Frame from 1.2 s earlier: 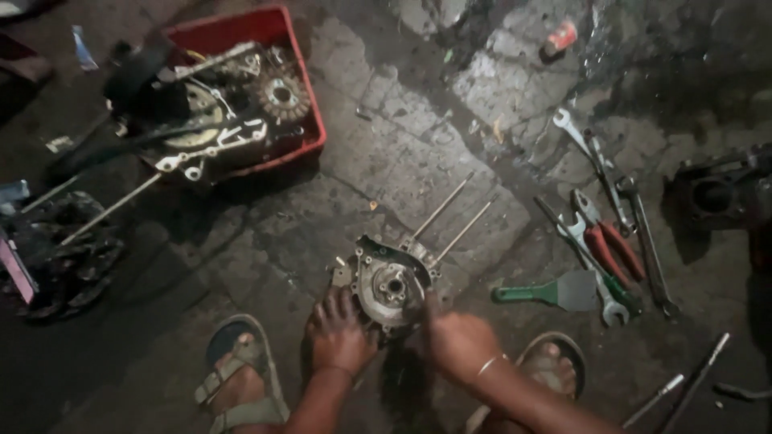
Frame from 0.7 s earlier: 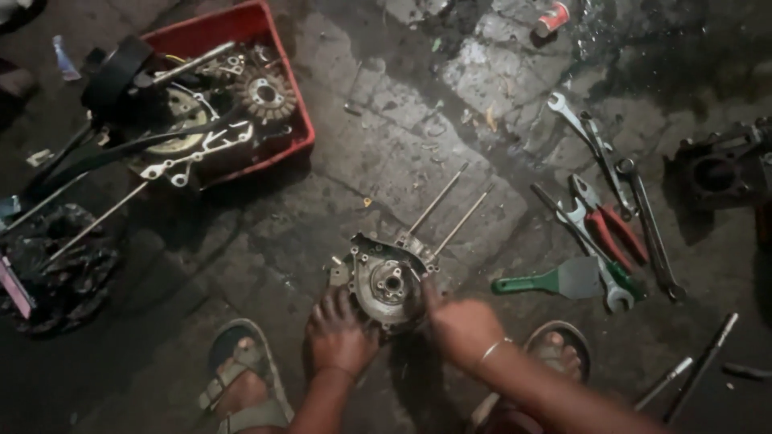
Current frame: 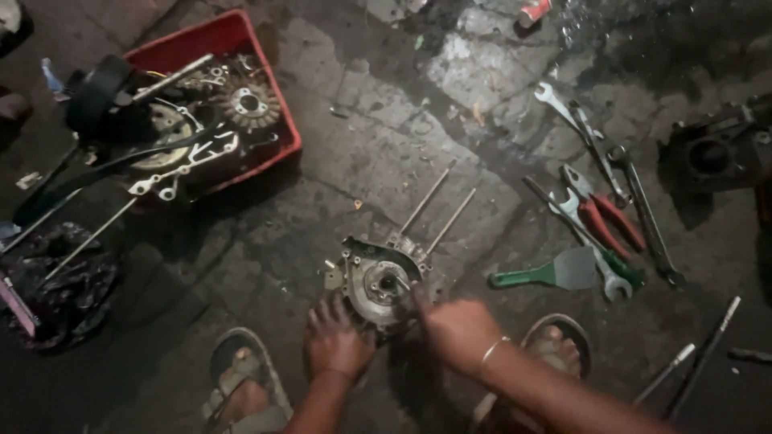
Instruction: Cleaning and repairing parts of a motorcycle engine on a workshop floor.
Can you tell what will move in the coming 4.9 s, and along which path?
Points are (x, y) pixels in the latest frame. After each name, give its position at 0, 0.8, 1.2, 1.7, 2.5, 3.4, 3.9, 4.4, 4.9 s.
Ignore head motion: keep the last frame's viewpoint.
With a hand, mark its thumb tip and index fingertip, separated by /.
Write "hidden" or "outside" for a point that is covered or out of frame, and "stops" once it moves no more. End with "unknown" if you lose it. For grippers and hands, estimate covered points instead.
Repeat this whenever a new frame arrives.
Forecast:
small cleaning brush: (415, 293) (422, 305) (431, 289) (441, 288) (427, 317) (396, 288) (399, 309) (409, 306) (407, 320)
left hand: (370, 335)/(334, 288) (373, 335)/(331, 298) (377, 331)/(335, 291) (384, 326)/(347, 286) (384, 326)/(346, 285) (377, 329)/(339, 289) (381, 329)/(346, 286) stops
right hand: (436, 334)/(420, 285) (450, 335)/(427, 296) (449, 315)/(435, 281) (445, 303)/(432, 275) (441, 335)/(431, 320) (402, 310)/(385, 275) (424, 329)/(395, 297) (431, 340)/(398, 293) (428, 355)/(404, 305)

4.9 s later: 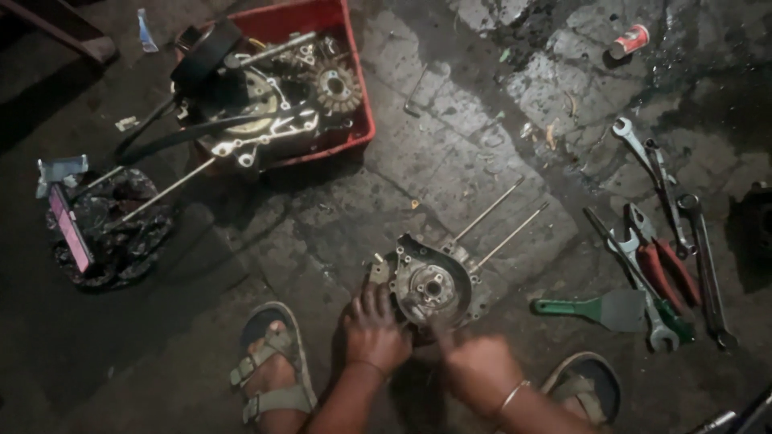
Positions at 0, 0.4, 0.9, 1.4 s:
small cleaning brush: (437, 328) (442, 330) (442, 334) (458, 332)
right hand: (452, 367)/(437, 312) (459, 373)/(443, 319) (469, 371)/(448, 319) (478, 362)/(453, 321)

